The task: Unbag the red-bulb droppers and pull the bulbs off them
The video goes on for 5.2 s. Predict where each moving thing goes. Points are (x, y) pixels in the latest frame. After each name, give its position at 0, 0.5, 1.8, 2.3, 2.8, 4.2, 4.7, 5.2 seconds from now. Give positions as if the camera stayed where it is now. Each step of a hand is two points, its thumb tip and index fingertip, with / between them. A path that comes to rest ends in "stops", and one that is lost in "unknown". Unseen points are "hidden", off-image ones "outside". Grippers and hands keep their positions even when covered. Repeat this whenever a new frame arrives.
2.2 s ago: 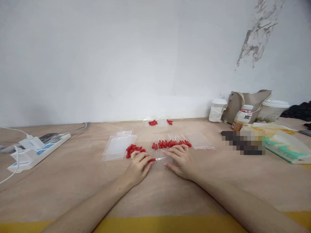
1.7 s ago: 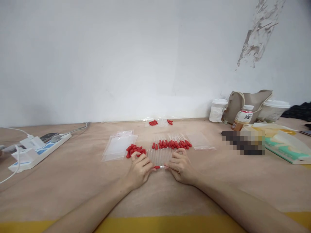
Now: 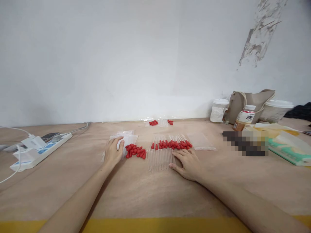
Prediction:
red rubber bulb: (153, 146) (153, 147) (157, 168) (158, 170) (122, 140) hidden hidden hidden
clear glass dropper tube: (155, 138) hidden (165, 168) (165, 169) (185, 150) hidden hidden hidden
red rubber bulb: hidden hidden hidden hidden hidden hidden (156, 160) (156, 167)
clear glass dropper tube: hidden hidden hidden hidden hidden hidden (165, 156) (165, 167)
left hand: (123, 141)/(124, 138) (153, 144)/(150, 147) (159, 168)/(157, 167) (158, 169)/(155, 172) (121, 142)/(123, 138) (173, 144)/(174, 144) (149, 166)/(155, 164) (158, 174)/(161, 162)
right hand: (171, 164)/(172, 155) (183, 145)/(181, 145) (166, 167)/(165, 168) (169, 169)/(168, 171) (186, 150)/(190, 155) (185, 147)/(184, 148) (172, 162)/(169, 146) (167, 167)/(163, 167)

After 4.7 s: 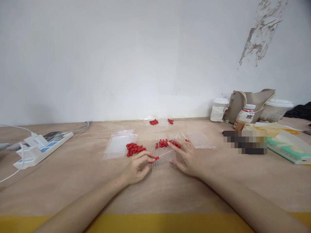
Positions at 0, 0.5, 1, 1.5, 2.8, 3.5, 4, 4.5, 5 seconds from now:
red rubber bulb: (156, 159) (156, 165) (158, 170) (143, 155) hidden hidden hidden hidden hidden
clear glass dropper tube: (166, 154) (165, 165) (165, 170) (178, 152) hidden hidden hidden hidden hidden
red rubber bulb: hidden hidden hidden hidden hidden (171, 141) (150, 157) (160, 157) (163, 163)
clear glass dropper tube: hidden hidden hidden hidden hidden (177, 135) (161, 148) (171, 154) (171, 162)
left hand: (149, 164)/(156, 162) (158, 172)/(161, 160) (158, 170)/(156, 172) (142, 157)/(146, 154) (150, 150)/(149, 152) (174, 141)/(171, 144) (147, 161)/(146, 160) (157, 159)/(156, 159) (162, 163)/(161, 164)
right hand: (172, 160)/(169, 144) (167, 165)/(163, 165) (169, 168)/(167, 170) (180, 153)/(181, 157) (179, 151)/(178, 157) (186, 147)/(185, 149) (182, 148)/(179, 146) (178, 159)/(173, 149) (176, 162)/(174, 163)

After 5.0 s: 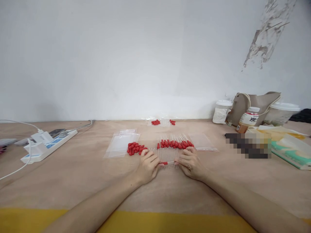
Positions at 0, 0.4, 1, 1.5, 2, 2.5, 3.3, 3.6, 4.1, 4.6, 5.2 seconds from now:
red rubber bulb: (164, 163) (136, 144) (123, 147) (125, 149) hidden hidden hidden hidden hidden hidden hidden
clear glass dropper tube: (173, 162) (185, 153) hidden hidden hidden hidden hidden hidden hidden hidden hidden
red rubber bulb: hidden hidden hidden hidden hidden hidden (162, 164) (162, 167) (147, 162) (125, 139) (125, 144)
clear glass dropper tube: hidden hidden hidden hidden hidden hidden (171, 163) (171, 166) (184, 160) (183, 151) hidden
left hand: (163, 163)/(162, 164) (145, 152)/(147, 155) (126, 147)/(123, 146) (124, 146)/(123, 149) (147, 143)/(147, 144) (182, 148)/(182, 146) (154, 166)/(160, 167) (161, 173)/(164, 166) (149, 164)/(149, 166) (124, 142)/(125, 137) (127, 144)/(124, 145)
right hand: (177, 162)/(175, 164) (187, 155)/(186, 158) (188, 154)/(187, 158) (183, 157)/(180, 156) (185, 152)/(183, 153) (191, 151)/(187, 151) (172, 167)/(167, 158) (171, 167)/(167, 165) (183, 160)/(182, 163) (188, 153)/(185, 153) (183, 157)/(181, 157)

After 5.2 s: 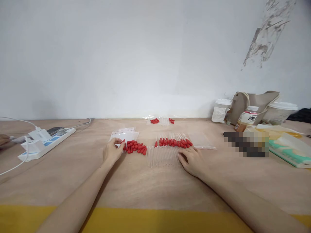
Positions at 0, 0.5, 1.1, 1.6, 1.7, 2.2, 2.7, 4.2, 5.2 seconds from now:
red rubber bulb: (156, 144) (156, 144) (156, 144) (150, 136) (149, 135) (156, 161) (157, 165) (122, 138) hidden
clear glass dropper tube: (157, 136) (157, 136) (155, 132) (154, 129) (155, 128) (165, 161) (165, 165) (179, 148) hidden
left hand: (125, 142)/(122, 143) (121, 139)/(117, 144) (156, 144)/(152, 144) (153, 136)/(151, 137) (150, 137)/(149, 138) (156, 163)/(156, 162) (158, 166)/(156, 165) (122, 140)/(120, 138) (120, 137)/(120, 138)
right hand: (181, 155)/(179, 155) (181, 152)/(178, 153) (187, 146)/(184, 143) (187, 147)/(184, 144) (186, 147)/(184, 142) (169, 163)/(165, 157) (171, 164)/(166, 165) (181, 149)/(177, 148) (184, 148)/(181, 151)

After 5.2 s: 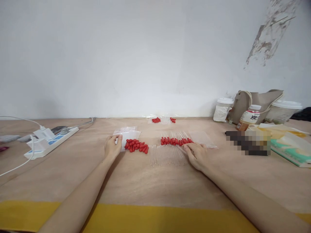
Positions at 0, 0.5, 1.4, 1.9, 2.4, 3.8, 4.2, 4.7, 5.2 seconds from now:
red rubber bulb: hidden hidden (162, 138) (159, 138) (159, 161) (128, 138) (131, 137) hidden hidden
clear glass dropper tube: hidden hidden hidden (161, 131) (169, 160) (185, 148) (182, 148) hidden hidden
left hand: (122, 136)/(122, 137) (133, 140)/(134, 137) (166, 140)/(161, 142) (158, 141)/(156, 144) (156, 163)/(157, 161) (127, 141)/(129, 136) (132, 140)/(130, 136) (144, 143)/(142, 144) (157, 138)/(155, 140)
right hand: (185, 147)/(182, 150) (183, 153)/(181, 149) (180, 148)/(180, 148) (185, 144)/(184, 142) (173, 160)/(168, 159) (190, 150)/(187, 150) (186, 149)/(183, 148) (185, 150)/(182, 149) (187, 147)/(184, 150)

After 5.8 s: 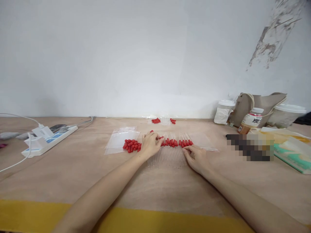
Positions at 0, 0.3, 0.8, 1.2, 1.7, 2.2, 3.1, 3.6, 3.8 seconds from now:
red rubber bulb: (160, 138) (158, 159) (161, 161) (162, 165) (161, 169) (149, 154) hidden hidden hidden
clear glass dropper tube: hidden (170, 160) (170, 164) (169, 165) (168, 168) (183, 149) hidden hidden hidden
red-bulb glass dropper: (152, 132) (139, 130) stops
left hand: (162, 139)/(159, 142) (155, 159)/(156, 158) (156, 161)/(159, 160) (162, 166)/(162, 165) (160, 168)/(159, 173) (146, 155)/(150, 153) (140, 144)/(139, 142) (156, 141)/(154, 143) (161, 140)/(158, 142)
right hand: (185, 150)/(183, 151) (176, 160)/(174, 147) (172, 166)/(170, 164) (174, 165)/(170, 165) (176, 168)/(173, 171) (189, 151)/(186, 153) (184, 155)/(183, 154) (191, 148)/(187, 149) (191, 147)/(189, 149)

